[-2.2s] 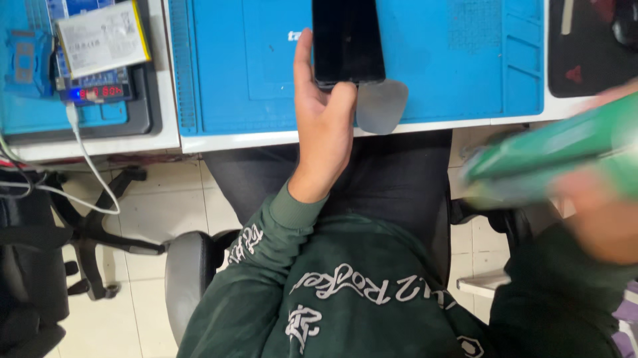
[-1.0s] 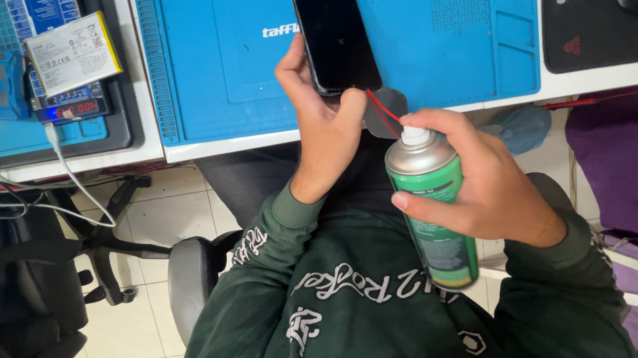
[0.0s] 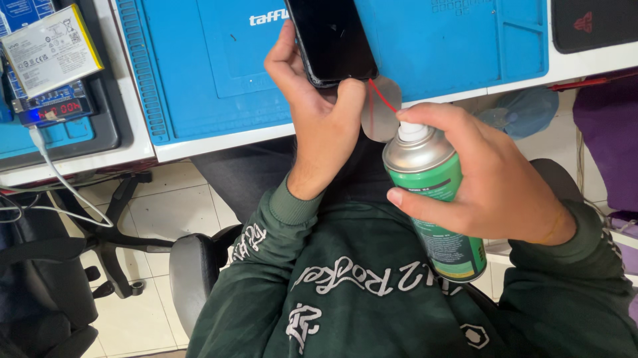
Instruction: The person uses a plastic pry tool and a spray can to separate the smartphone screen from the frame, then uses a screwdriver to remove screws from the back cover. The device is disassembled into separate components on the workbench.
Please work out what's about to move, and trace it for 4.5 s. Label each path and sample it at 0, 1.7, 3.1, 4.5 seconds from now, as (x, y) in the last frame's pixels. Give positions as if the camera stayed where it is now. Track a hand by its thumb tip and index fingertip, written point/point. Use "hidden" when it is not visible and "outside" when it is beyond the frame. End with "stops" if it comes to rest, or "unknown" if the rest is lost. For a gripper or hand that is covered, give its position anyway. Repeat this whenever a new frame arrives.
green spray can: (435, 204) outside stops
smartphone screen panel: (331, 36) (297, 28) (319, 35) (336, 33)
smartphone frame: (329, 40) (297, 32) (319, 38) (333, 29)
flat grey pry tool: (381, 109) (348, 124) (384, 115) hidden
left hand: (350, 78)/(292, 31) (311, 100)/(256, 31) (354, 107)/(271, 47) (310, 32)/(270, 30)
right hand: (397, 199)/(406, 115) (620, 14)/outside (392, 93)/(376, 94) (430, 27)/(424, 27)

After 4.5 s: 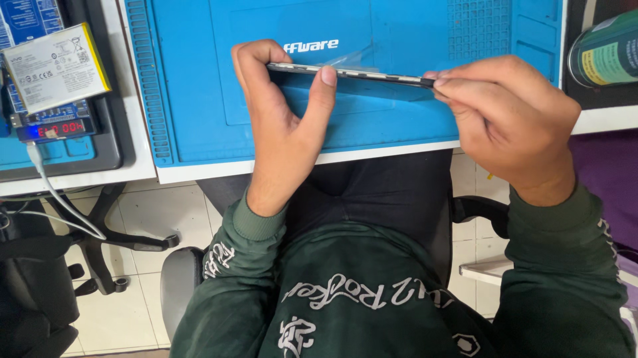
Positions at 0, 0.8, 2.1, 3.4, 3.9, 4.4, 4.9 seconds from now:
smartphone screen panel: (354, 77) (350, 76) (350, 73) (321, 71) (337, 72) (328, 78) (322, 81)
smartphone frame: (351, 73) (347, 71) (348, 70) (316, 68) (324, 56) (320, 62) (313, 64)
flat grey pry tool: hidden hidden hidden (352, 65) (339, 54) (322, 56) (317, 58)
left hand: (328, 71)/(286, 65) (329, 68)/(287, 63) (330, 68)/(289, 65) (307, 87)/(291, 70) (274, 66)/(272, 45) (269, 68)/(291, 81) (273, 69)/(296, 82)
right hand: (449, 81)/(443, 83) (433, 78)/(434, 82) (422, 72)/(415, 76) (354, 68)/(357, 72) (374, 57)/(366, 49) (370, 51)/(369, 53) (353, 63)/(352, 62)

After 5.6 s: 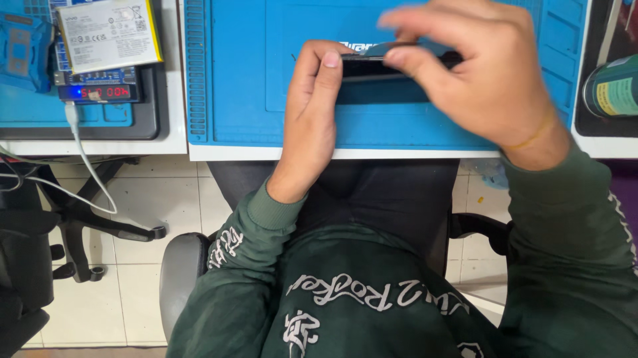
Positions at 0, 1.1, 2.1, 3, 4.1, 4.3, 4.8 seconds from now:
smartphone screen panel: (384, 80) (417, 24) (407, 41) (417, 23) (542, 28) (532, 21) (463, 42)
smartphone frame: (374, 57) (410, 21) (389, 23) (374, 17) outside outside (331, 2)
left hand: (331, 55)/(349, 63) (400, 56)/outside (406, 19)/outside (393, 44)/outside (337, 1)/outside outside (333, 40)/outside

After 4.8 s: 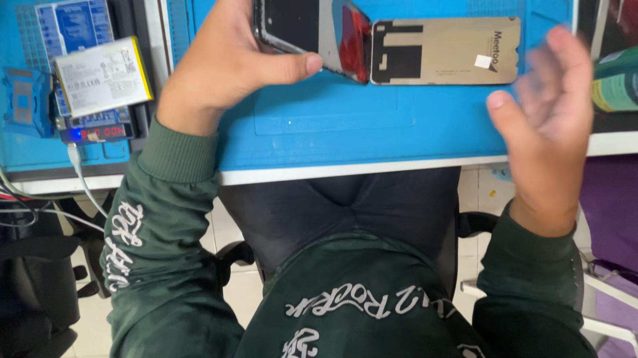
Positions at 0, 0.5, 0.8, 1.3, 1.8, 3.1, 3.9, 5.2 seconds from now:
smartphone screen panel: (446, 52) (403, 45) (395, 51) (439, 53) (443, 54) (445, 45) (449, 43) (437, 58)
smartphone frame: (307, 28) (309, 29) (309, 33) (313, 36) (320, 43) (325, 42) (327, 42) (329, 55)
left hand: (313, 65)/outside (316, 62)/outside (314, 63)/(307, 13) (318, 68)/(309, 9) (316, 82)/(302, 7) (327, 83)/(313, 5) (332, 66)/(324, 5) (332, 98)/(325, 28)
right hand: (503, 91)/(556, 32) (372, 92)/(351, 23) (357, 89)/(355, 40) (367, 41)/(372, 25) (386, 35)/(390, 32) (390, 40)/(388, 27) (392, 19)/(386, 12) (383, 63)/(382, 50)

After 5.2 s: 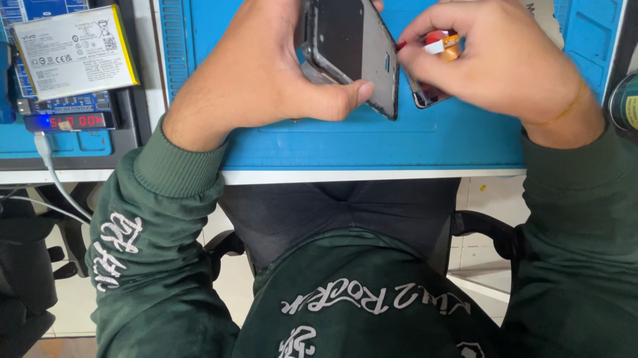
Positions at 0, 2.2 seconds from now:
smartphone frame: (354, 48) (291, 30)
left hand: (352, 98)/(353, 16) outside
right hand: (407, 57)/(406, 41) (447, 51)/(461, 6)

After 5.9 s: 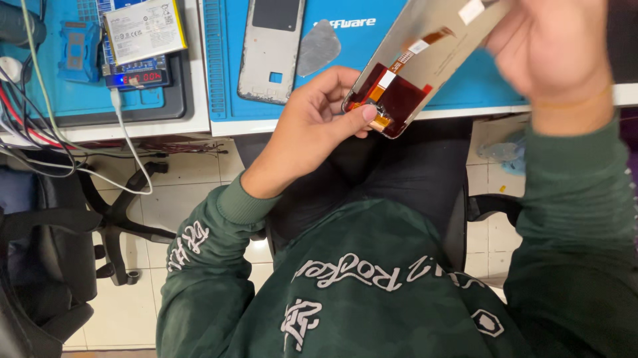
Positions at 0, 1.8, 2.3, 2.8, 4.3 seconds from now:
smartphone frame: (272, 42) (272, 42) (272, 42) (272, 42) outside
left hand: (370, 111)/(374, 89) outside unknown
right hand: outside (390, 52)/(387, 35) (379, 72)/(378, 46) (373, 61)/(373, 28) outside

